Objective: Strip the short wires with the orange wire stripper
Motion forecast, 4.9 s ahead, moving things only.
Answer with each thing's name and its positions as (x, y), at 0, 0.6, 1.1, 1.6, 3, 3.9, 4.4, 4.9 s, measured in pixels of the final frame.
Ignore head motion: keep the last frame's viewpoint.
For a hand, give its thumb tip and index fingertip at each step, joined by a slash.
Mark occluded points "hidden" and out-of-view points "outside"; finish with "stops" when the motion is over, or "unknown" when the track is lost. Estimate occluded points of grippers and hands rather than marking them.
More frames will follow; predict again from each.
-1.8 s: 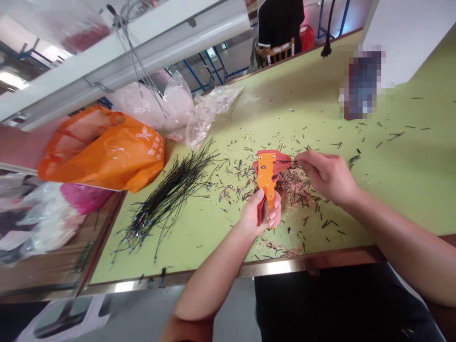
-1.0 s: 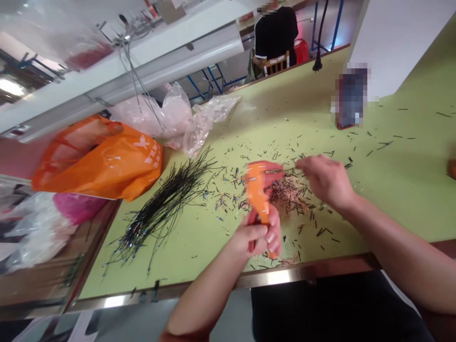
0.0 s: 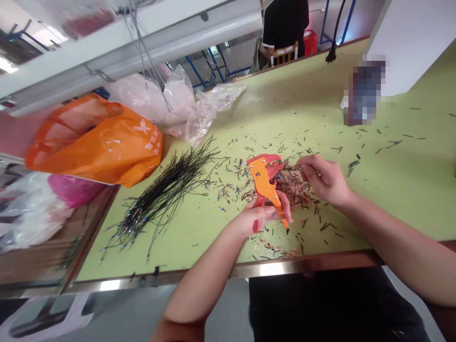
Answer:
short black wire: (293, 167) (291, 169) (289, 168) (290, 166) (283, 179) (278, 192) (275, 195) (285, 168)
left hand: (274, 209)/(285, 205) (281, 211)/(285, 213) (282, 206)/(277, 213) (274, 199)/(273, 214) (281, 207)/(283, 201) (281, 205)/(276, 212) (278, 203)/(277, 212) (272, 203)/(281, 208)
right hand: (305, 164)/(298, 169) (300, 169)/(293, 173) (297, 169)/(290, 172) (302, 166)/(292, 170) (291, 181)/(290, 192) (282, 195)/(283, 205) (281, 198)/(280, 207) (295, 171)/(288, 175)

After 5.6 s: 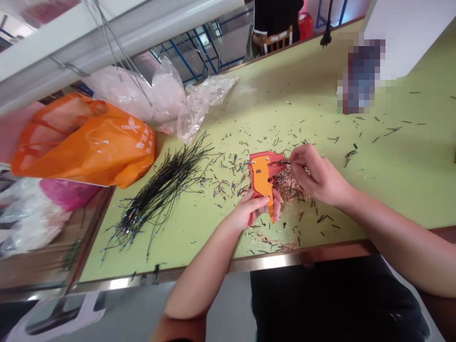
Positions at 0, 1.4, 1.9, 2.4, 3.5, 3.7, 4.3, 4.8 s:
orange wire stripper: (261, 177) (264, 179) (218, 168) (240, 169) (263, 179) (262, 180) (261, 178) (263, 176)
short black wire: (284, 162) (284, 163) (310, 144) (287, 161) (276, 184) (275, 182) (275, 180) (274, 177)
left hand: (268, 199)/(277, 204) (278, 198)/(267, 211) (230, 181)/(234, 196) (258, 190)/(264, 191) (276, 199)/(276, 210) (276, 199)/(272, 207) (273, 195)/(266, 211) (270, 195)/(276, 204)
right hand: (293, 166)/(290, 164) (290, 167)/(288, 173) (315, 136)/(313, 148) (292, 164)/(291, 171) (280, 187)/(288, 199) (279, 185)/(285, 197) (278, 183)/(282, 195) (280, 179)/(283, 191)

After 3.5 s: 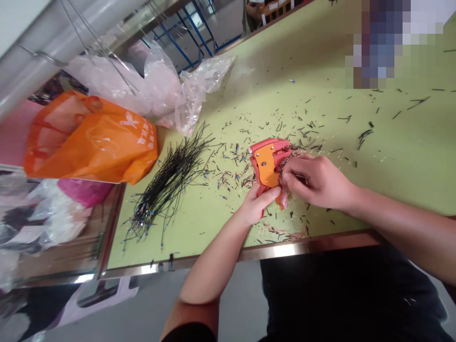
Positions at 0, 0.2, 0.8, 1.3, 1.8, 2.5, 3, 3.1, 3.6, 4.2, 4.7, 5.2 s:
short black wire: (281, 172) (280, 171) (280, 168) (279, 164) (279, 167) (279, 176) (278, 170) (278, 170) (280, 170) (278, 174) (283, 162) (290, 151)
left hand: (281, 189)/(283, 200) (281, 188)/(278, 197) (278, 184)/(272, 201) (275, 185)/(282, 194) (280, 189)/(286, 188) (283, 188)/(282, 198) (277, 189)/(276, 201) (275, 189)/(278, 201) (278, 193)/(284, 196) (280, 189)/(272, 204) (272, 190)/(284, 198) (271, 195)/(288, 199)
right hand: (286, 176)/(294, 188) (285, 173)/(292, 186) (283, 172)/(288, 184) (285, 166)/(289, 180) (283, 171)/(287, 184) (280, 179)/(289, 191) (282, 171)/(292, 189) (281, 169)/(293, 189) (279, 173)/(289, 187) (279, 173)/(288, 189) (285, 159)/(288, 179) (293, 147)/(299, 165)

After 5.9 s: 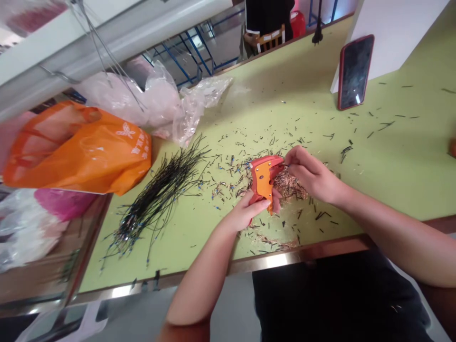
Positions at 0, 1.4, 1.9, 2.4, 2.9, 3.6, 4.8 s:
orange wire stripper: (264, 181) (262, 177) (259, 176) (244, 171) (248, 164) (247, 162) (243, 160)
left hand: (271, 202)/(279, 200) (271, 196)/(274, 201) (267, 194)/(272, 200) (251, 193)/(264, 192) (242, 182)/(241, 162) (243, 180)/(242, 162) (245, 179)/(246, 167)
right hand: (287, 164)/(285, 168) (304, 118)/(298, 111) (277, 158)/(274, 168) (281, 155)/(276, 159) (279, 167)/(273, 168) (277, 176)/(275, 174) (276, 165)/(273, 162)

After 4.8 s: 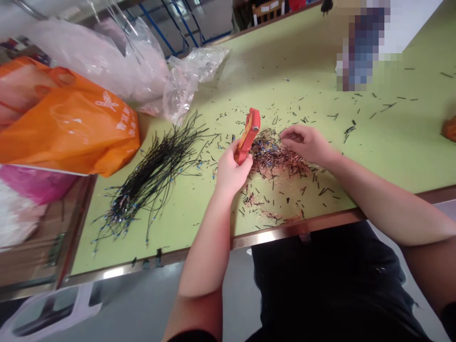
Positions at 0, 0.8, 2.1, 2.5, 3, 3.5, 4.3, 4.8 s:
orange wire stripper: (248, 136) (255, 144) (265, 149) (265, 144) (205, 136) (254, 146) (272, 156) (261, 149)
short black wire: (279, 140) (288, 127) (286, 133) (287, 130) (329, 99) (294, 131) (289, 139) (284, 143)
left hand: (251, 156)/(250, 144) (263, 164)/(273, 164) (281, 169)/(274, 178) (275, 163)/(272, 177) (225, 148)/(228, 156) (271, 169)/(276, 164) (282, 177)/(288, 176) (275, 172)/(279, 165)
right hand: (282, 142)/(279, 140) (290, 125)/(293, 128) (287, 132)/(290, 137) (290, 128)/(290, 134) (325, 99)/(323, 111) (297, 132)/(302, 136) (290, 141)/(294, 145) (289, 145)/(295, 149)

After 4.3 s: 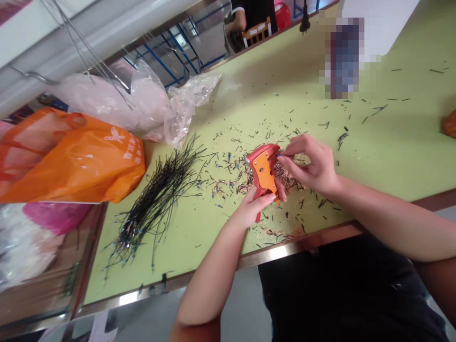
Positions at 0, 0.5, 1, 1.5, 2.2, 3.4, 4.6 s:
orange wire stripper: (264, 174) (251, 169) (256, 171) (260, 171) (256, 180) (249, 165) (225, 147)
short black wire: (276, 157) (273, 161) (266, 170) (269, 176) (268, 182) (268, 168) hidden
left hand: (275, 195)/(282, 192) (267, 191)/(272, 181) (271, 193)/(275, 188) (273, 195)/(277, 188) (277, 199)/(274, 206) (258, 186)/(270, 183) (241, 152)/(242, 150)
right hand: (277, 159)/(282, 162) (277, 162)/(284, 166) (269, 170)/(277, 174) (268, 179)/(275, 180) (267, 187)/(275, 189) (273, 168)/(271, 168) (172, 193)/(175, 187)

